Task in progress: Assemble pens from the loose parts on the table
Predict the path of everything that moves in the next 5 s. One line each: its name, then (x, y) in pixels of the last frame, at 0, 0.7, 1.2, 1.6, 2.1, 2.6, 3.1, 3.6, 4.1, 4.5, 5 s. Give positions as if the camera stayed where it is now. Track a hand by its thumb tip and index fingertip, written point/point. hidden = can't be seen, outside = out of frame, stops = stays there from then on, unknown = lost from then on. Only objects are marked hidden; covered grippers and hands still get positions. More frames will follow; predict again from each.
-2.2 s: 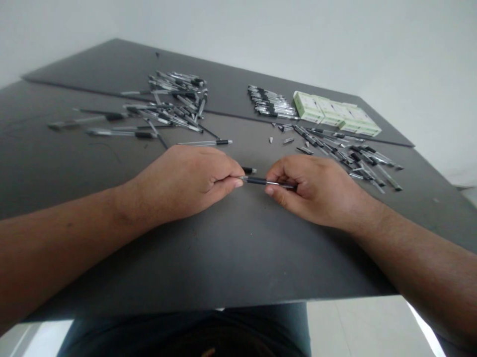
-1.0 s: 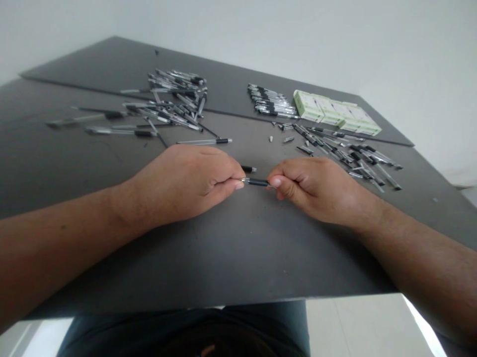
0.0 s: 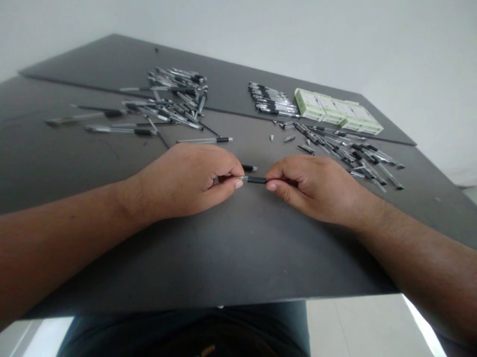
clear pen with black grip: (267, 180) (268, 181) (267, 180) (268, 179) (267, 180) (268, 178) (271, 176) (270, 176) (276, 170) (298, 145) (312, 136)
small metal pen tip: (242, 178) (242, 178) (243, 177) (243, 175) (242, 177) (242, 173) (243, 171) (241, 171) (235, 165) hidden hidden
left hand: (238, 180)/(237, 184) (238, 180)/(238, 185) (238, 179)/(240, 182) (236, 176)/(236, 181) (237, 178)/(236, 183) (239, 175)/(235, 181) (236, 166)/(230, 175) (233, 173)/(227, 179) (226, 164)/(219, 173) (224, 165)/(217, 170) (225, 173)/(217, 179)
right hand: (265, 183)/(264, 185) (266, 184)/(264, 184) (264, 184)/(266, 188) (267, 181)/(267, 184) (266, 184)/(267, 187) (266, 181)/(266, 184) (270, 178)/(270, 179) (271, 178)/(272, 179) (273, 175)/(276, 174) (290, 152)/(294, 152) (300, 135)/(307, 132)

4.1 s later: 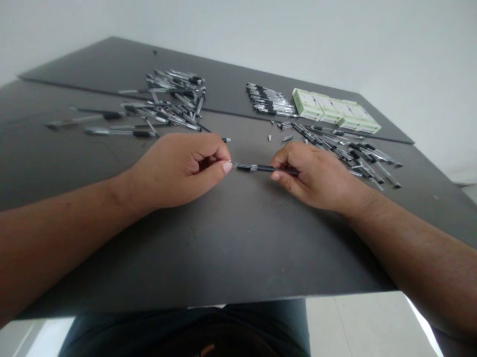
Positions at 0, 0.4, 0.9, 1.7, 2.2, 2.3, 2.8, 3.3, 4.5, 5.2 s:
clear pen with black grip: (274, 170) (295, 144) (310, 135) (278, 146) (283, 153) (283, 154) (275, 173) (278, 168) (267, 172) (266, 178)
clear pen barrel with black grip: (238, 168) (238, 168) (238, 168) (238, 168) (231, 148) stops
small metal pen tip: (269, 138) (269, 138) (269, 138) hidden hidden hidden (255, 179) (239, 169) (240, 172) (240, 175)
left hand: (224, 164)/(217, 172) (222, 165)/(215, 170) (224, 173)/(216, 179) (223, 173)/(217, 177) (220, 171)/(218, 175) (221, 171)/(219, 175) (248, 187)/(241, 187) (237, 172)/(231, 183) stops
right hand: (271, 175)/(274, 173) (287, 151)/(292, 151) (298, 135)/(304, 132) (281, 152)/(264, 139) (279, 158)/(275, 157) (279, 159)/(275, 158) (264, 176)/(253, 175) (271, 176)/(259, 168) (270, 174)/(256, 172) (265, 180)/(256, 175)

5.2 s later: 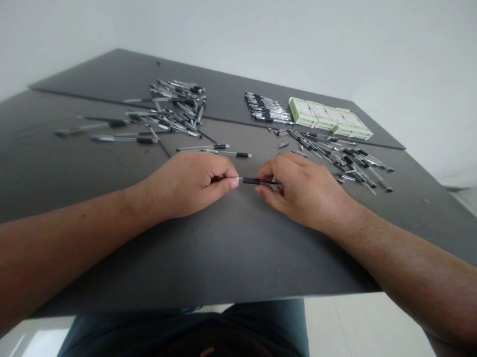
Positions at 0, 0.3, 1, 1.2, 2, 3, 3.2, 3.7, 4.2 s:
clear pen with black grip: (262, 182) (259, 183) (260, 184) (261, 185) (260, 182) (259, 184) (271, 166) (319, 133) (330, 137)
small metal pen tip: (238, 179) (238, 182) (238, 183) (238, 183) (239, 179) (238, 181) (251, 160) hidden hidden
left hand: (235, 181)/(230, 188) (235, 183)/(230, 189) (234, 183)/(231, 189) (234, 183)/(230, 189) (234, 182)/(231, 188) (235, 183)/(235, 186) (230, 178)/(232, 174) (226, 177)/(228, 177) (227, 179)/(227, 178)
right hand: (261, 185)/(254, 180) (259, 186)/(254, 184) (260, 187)/(258, 187) (262, 187)/(259, 186) (262, 184)/(258, 186) (261, 185)/(256, 187) (272, 169)/(268, 170) (317, 138)/(313, 136) (319, 140)/(318, 147)

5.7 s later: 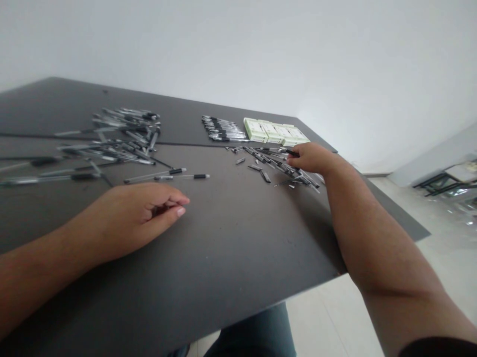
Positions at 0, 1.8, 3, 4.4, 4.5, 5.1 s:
clear pen with black grip: (295, 154) (228, 199) (226, 189) (243, 147) (244, 137) (234, 141)
small metal pen tip: hidden (218, 185) (201, 189) hidden hidden hidden
pen cap with black clip: hidden (207, 203) (189, 187) (231, 146) (233, 138) hidden
right hand: (288, 160)/(289, 162) (206, 213)/(208, 206) (227, 190)/(212, 189) (243, 149)/(235, 148) (241, 142)/(235, 141) (236, 142)/(234, 142)

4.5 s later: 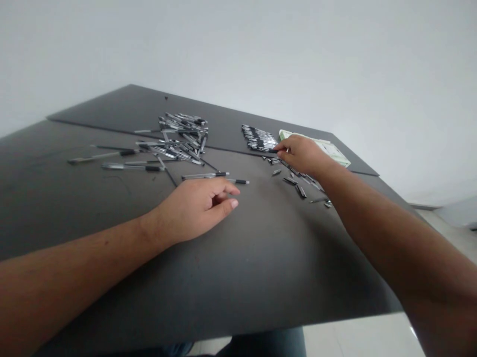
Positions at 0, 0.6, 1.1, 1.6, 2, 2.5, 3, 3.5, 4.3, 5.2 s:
clear pen with black grip: (282, 150) (269, 152) hidden hidden hidden hidden hidden hidden hidden hidden
thin black ink refill: hidden hidden hidden hidden hidden hidden hidden hidden (273, 190) (265, 209)
left hand: (236, 202)/(237, 197) (234, 205)/(238, 204) (235, 206)/(239, 204) (232, 210)/(235, 205) (231, 210)/(232, 205) (230, 208)/(231, 205) (231, 210)/(230, 206) (230, 213)/(230, 207) stops
right hand: (279, 154)/(272, 152) (271, 153)/(269, 152) (297, 162)/(294, 162) (319, 171)/(315, 169) (325, 173)/(320, 170) (316, 180)/(309, 176) (317, 184)/(308, 177) (316, 184)/(308, 174) (282, 196)/(268, 180) (332, 200)/(318, 192)

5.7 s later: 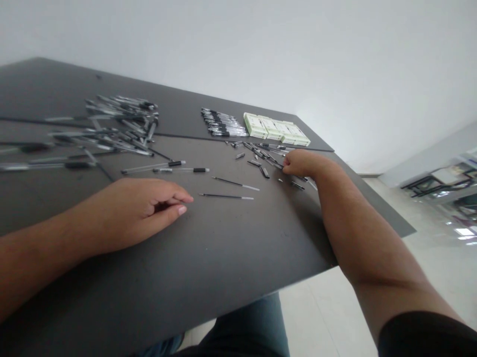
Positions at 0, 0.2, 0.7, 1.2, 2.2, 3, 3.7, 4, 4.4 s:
thin black ink refill: hidden hidden hidden (236, 183) (200, 196) (194, 191) (192, 197) stops
left hand: (186, 205)/(190, 202) (185, 204)/(188, 203) (183, 205)/(189, 204) (187, 208)/(192, 205) (186, 199)/(185, 195) (174, 186)/(168, 187) (176, 194)/(173, 195) (177, 195)/(174, 196) (176, 199)/(173, 198)
right hand: (286, 172)/(286, 175) (287, 170)/(285, 173) (289, 169)/(288, 173) (247, 179)/(245, 182) (210, 202)/(212, 203) (302, 139)/(297, 140) (303, 165)/(305, 156) (302, 165)/(303, 155) (307, 164)/(304, 156)

